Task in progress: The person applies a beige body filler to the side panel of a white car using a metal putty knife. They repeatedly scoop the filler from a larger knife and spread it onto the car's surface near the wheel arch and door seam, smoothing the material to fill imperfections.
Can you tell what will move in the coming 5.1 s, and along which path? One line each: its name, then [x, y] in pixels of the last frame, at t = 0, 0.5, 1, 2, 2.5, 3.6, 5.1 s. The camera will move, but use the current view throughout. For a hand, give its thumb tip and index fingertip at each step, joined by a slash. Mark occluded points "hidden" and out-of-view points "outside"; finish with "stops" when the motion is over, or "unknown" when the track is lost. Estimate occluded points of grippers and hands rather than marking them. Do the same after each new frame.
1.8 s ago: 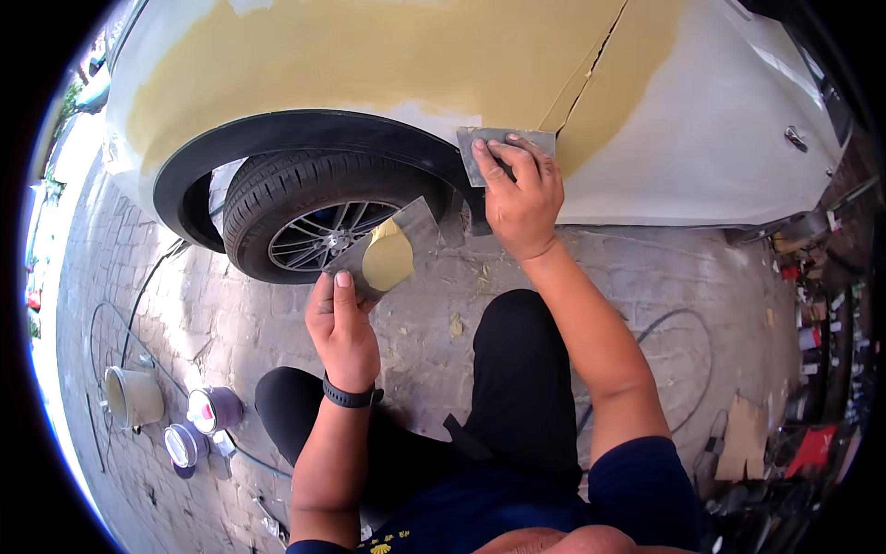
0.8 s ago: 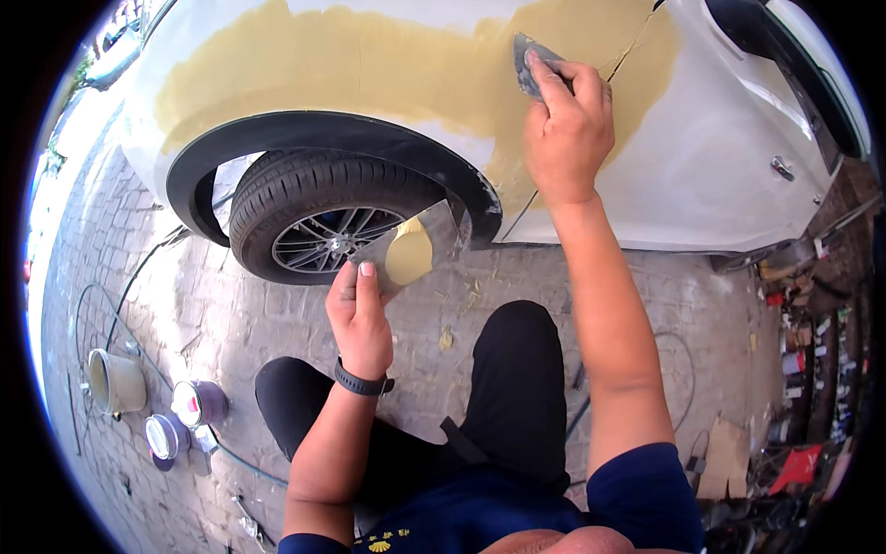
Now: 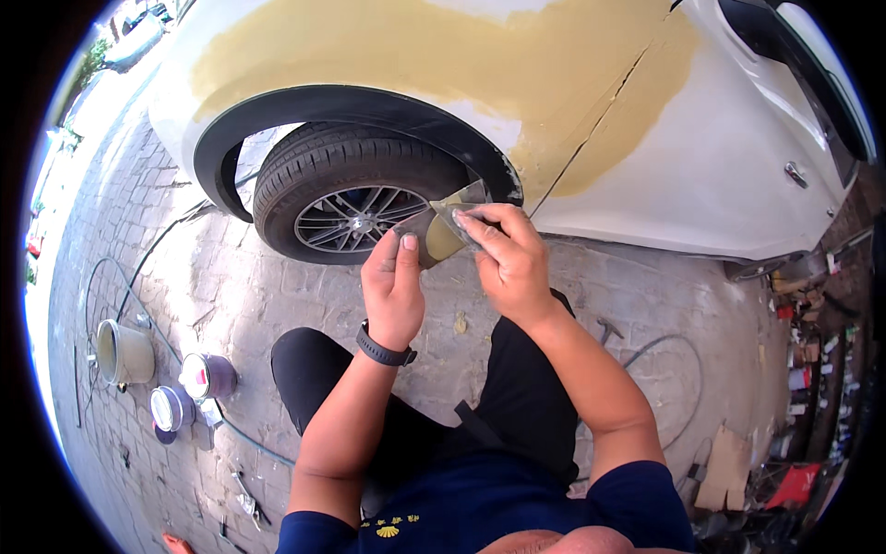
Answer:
long metal putty knife: [438, 233] [431, 219] [439, 225] [414, 222] [400, 232] [416, 232] [424, 247]
flat rectangular metal spreader: [461, 222] [651, 10] [616, 21] [528, 23] [515, 123] [544, 94] [550, 203]
left hand: [408, 238]/[425, 230] [391, 229]/[409, 231] [402, 235]/[415, 231] [375, 235]/[391, 226] [361, 245]/[379, 239] [379, 240]/[396, 241] [385, 256]/[400, 251]
right hand: [486, 246]/[461, 215] [665, 35]/[655, 8] [622, 40]/[609, 10] [536, 40]/[513, 17] [510, 132]/[490, 108] [550, 104]/[528, 83] [540, 212]/[531, 197]

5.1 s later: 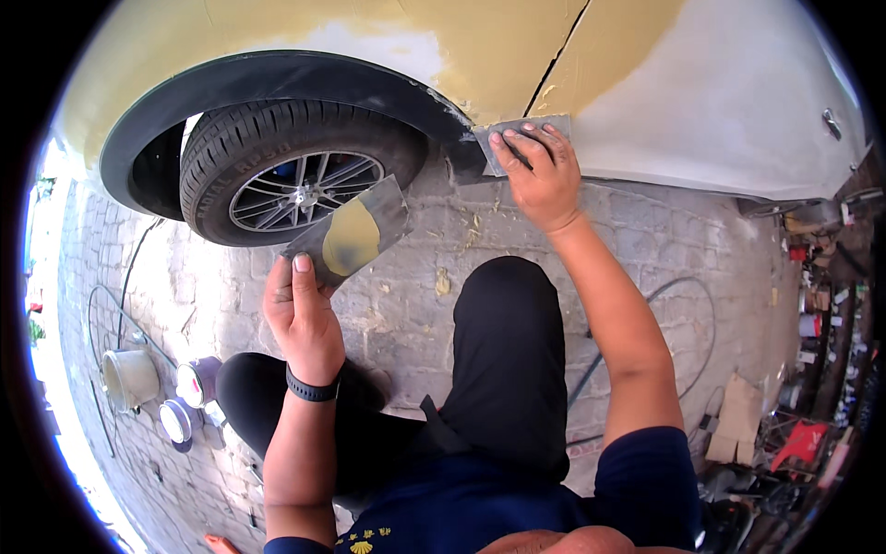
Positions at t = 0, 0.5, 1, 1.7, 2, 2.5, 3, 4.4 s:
long metal putty knife: [347, 235] [435, 268] [397, 239] [429, 246] [422, 248] [372, 254] [367, 260] [366, 237]
flat rectangular metal spreader: [523, 143] [512, 237] [506, 215] hidden hidden [571, 19] [530, 125] hidden
left hand: [297, 261]/[318, 247] [375, 242]/[397, 243] [350, 251]/[375, 230] [394, 247]/[406, 239] [379, 254]/[395, 235] [324, 265]/[346, 251] [313, 269]/[332, 252] [300, 235]/[318, 226]
right hand: [511, 155]/[495, 138] [528, 258]/[506, 219] [528, 205]/[521, 178] unknown

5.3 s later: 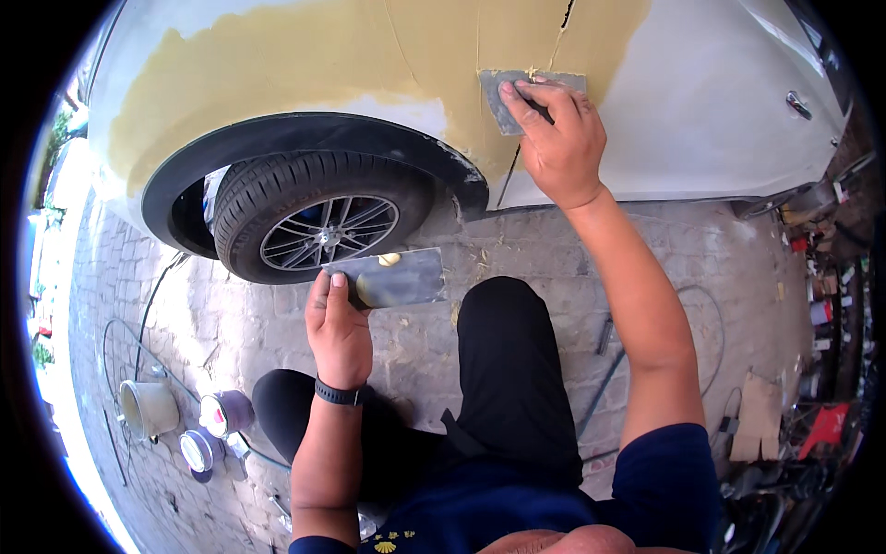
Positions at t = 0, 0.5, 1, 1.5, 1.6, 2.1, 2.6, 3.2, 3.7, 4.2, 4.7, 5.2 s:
long metal putty knife: [389, 280] [377, 293] [434, 298] [436, 300] [458, 316] [404, 267] [391, 255] [407, 254] [411, 257] [410, 264] stops
flat rectangular metal spreader: [530, 98] [513, 175] [525, 240] [536, 308] [576, 314] [537, 240] [565, 197] outside outside [607, 41] [592, 85] [571, 124]
left hand: [337, 278]/[353, 267] [330, 292]/[340, 280] [389, 280]/[407, 274] [383, 285]/[407, 273] [412, 291]/[437, 284] [346, 272]/[363, 259] [349, 264]/[360, 263] [365, 265]/[377, 269] [372, 267]/[384, 273] [368, 273]/[380, 273] stops
right hand: [531, 112]/[504, 91] [497, 181]/[491, 172] [529, 251]/[520, 234] [551, 307]/[539, 295] [583, 306]/[573, 293] [552, 232]/[546, 221] [579, 194]/[577, 187] outside [624, 12]/outside [603, 65]/[580, 32] [584, 105]/[564, 75] [562, 140]/[544, 118]

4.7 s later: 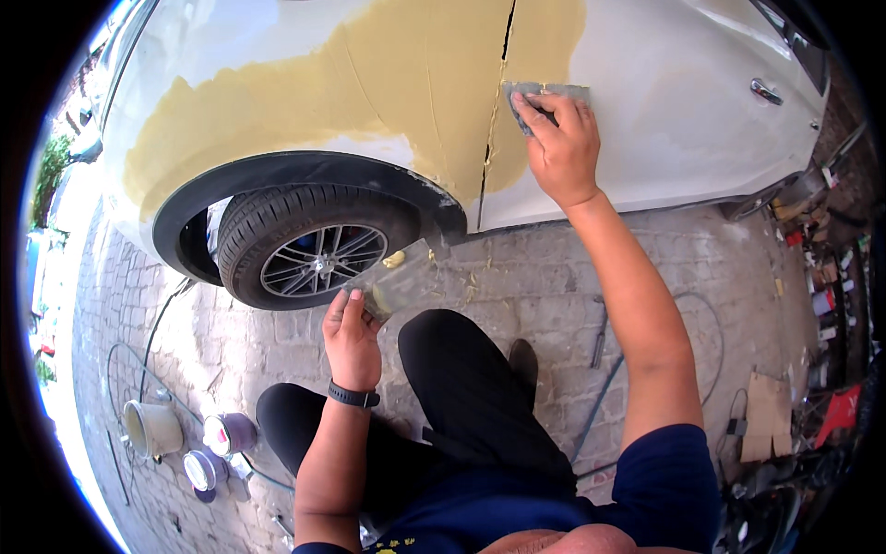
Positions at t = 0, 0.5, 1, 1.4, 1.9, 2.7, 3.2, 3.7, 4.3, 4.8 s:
long metal putty knife: [392, 280] [391, 282] [390, 283] [402, 280] [454, 308] [404, 281] [397, 285] [404, 285] [449, 309] [418, 302]
flat rectangular metal spreader: [544, 105] [532, 144] [519, 179] [512, 201] [494, 288] outside [554, 3] [497, 156] [518, 258] [555, 169]
left hand: [355, 291]/[367, 292] [354, 293]/[366, 289] [356, 294]/[366, 293] [365, 291]/[378, 290] [411, 287]/[428, 292] [356, 275]/[369, 269] [349, 279]/[366, 273] [355, 278]/[372, 276] [402, 287]/[418, 284] [365, 282]/[382, 275]
right hand: [540, 125]/[516, 99] [525, 160]/[506, 141] [512, 196]/[494, 181] [506, 216]/[492, 204] [506, 301]/[486, 285] outside outside [496, 152]/[503, 157] [521, 237]/[510, 238] [564, 155]/[551, 154]

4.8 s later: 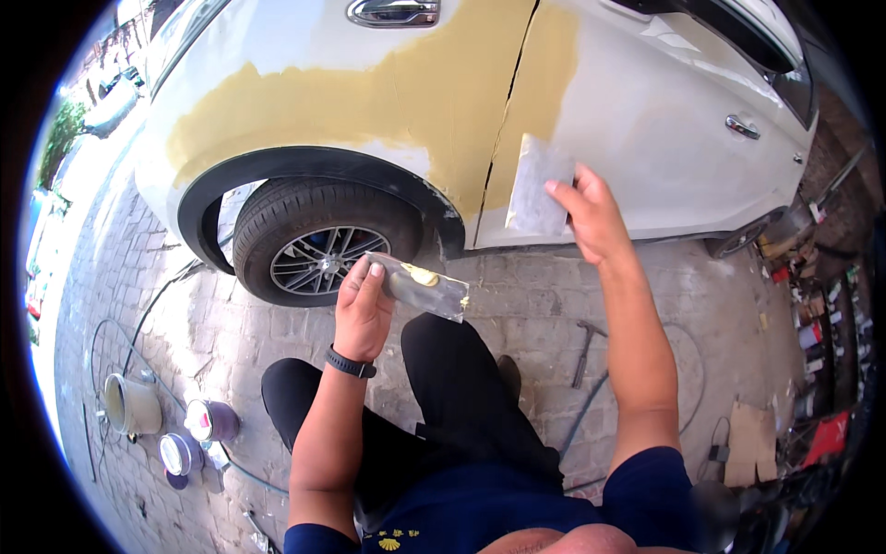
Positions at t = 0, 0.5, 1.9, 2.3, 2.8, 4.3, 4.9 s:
long metal putty knife: [419, 288] [435, 287] [461, 306] [409, 280] [418, 284] [421, 306] [414, 287]
flat rectangular metal spreader: [540, 186] [570, 30] [490, 284] [493, 274] [561, 37] [498, 243] [514, 5]
left hand: [377, 266]/[392, 262] [393, 269]/[406, 262] [424, 280]/[436, 291] [370, 266]/[382, 261] [377, 270]/[389, 262] [397, 278]/[413, 267] [376, 269]/[392, 261]
right hand: [548, 173]/[537, 173] [570, 16]/[594, 31] [509, 294]/[504, 294] [514, 271]/[524, 274] [564, 25]/[590, 52] [516, 232]/[514, 229] [532, 25]/[522, 3]

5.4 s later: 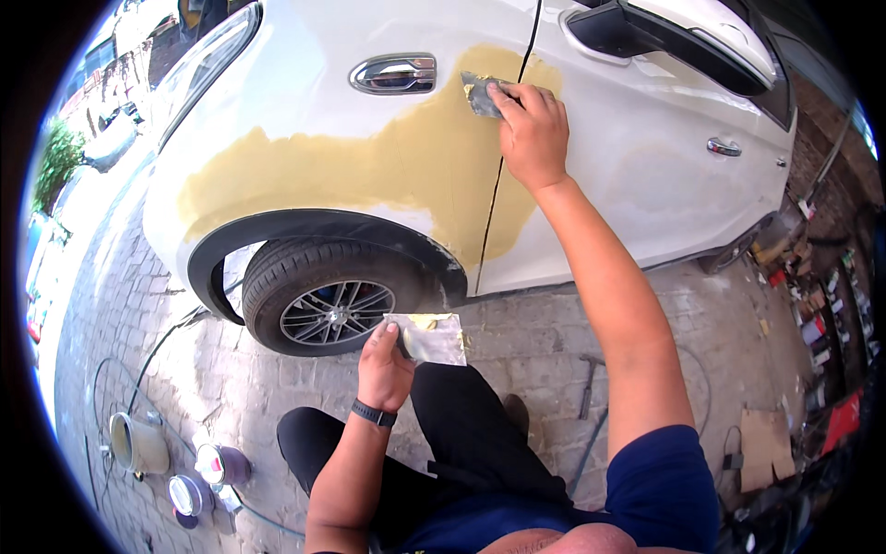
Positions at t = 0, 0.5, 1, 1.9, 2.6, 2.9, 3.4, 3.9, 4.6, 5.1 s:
long metal putty knife: [428, 338] [421, 344] [415, 348] [420, 348] [394, 338] [390, 343] [379, 342] [376, 345] [382, 341] [388, 340]
flat rectangular metal spreader: [487, 96] [478, 165] [472, 224] [474, 317] [523, 239] [487, 239] [433, 249] [482, 266] [484, 276] [451, 275]
left hand: [393, 325]/[409, 317] [387, 331]/[401, 322] [381, 335]/[396, 327] [387, 334]/[399, 338] [355, 330]/[366, 319] [350, 333]/[362, 324] [340, 333]/[350, 327] [338, 337]/[346, 329] [342, 334]/[352, 327] [350, 332]/[360, 325]
right hand: [508, 112]/[491, 91] [493, 178]/[473, 159] [476, 232]/[465, 218] [476, 324]/[464, 320] [513, 246]/[523, 232] [479, 247]/[493, 230] [431, 268]/[440, 245] [480, 275]/[486, 258] [478, 285]/[479, 269] [454, 286]/[457, 267]

